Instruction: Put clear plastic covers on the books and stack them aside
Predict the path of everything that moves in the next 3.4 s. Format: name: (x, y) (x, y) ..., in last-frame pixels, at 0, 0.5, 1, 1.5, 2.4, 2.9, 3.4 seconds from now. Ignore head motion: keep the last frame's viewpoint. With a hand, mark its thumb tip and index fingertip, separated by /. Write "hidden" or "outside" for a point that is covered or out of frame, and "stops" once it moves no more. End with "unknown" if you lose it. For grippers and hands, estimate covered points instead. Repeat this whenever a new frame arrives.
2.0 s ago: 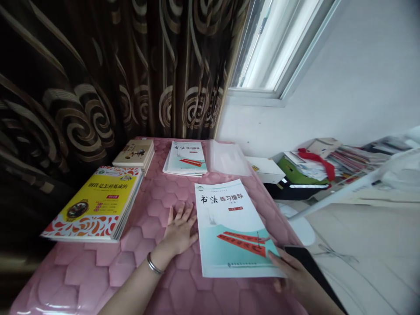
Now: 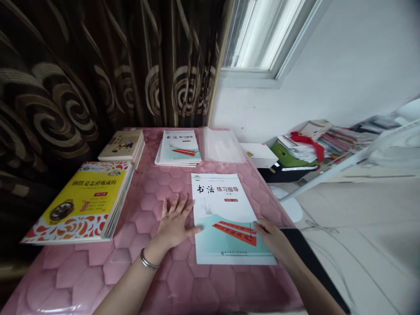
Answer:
right hand: (254, 223)/(256, 231) (253, 221)/(254, 230) (247, 204)/(249, 209) (240, 192)/(243, 203) (239, 193)/(241, 201) (238, 190)/(241, 198) (237, 193)/(236, 201)

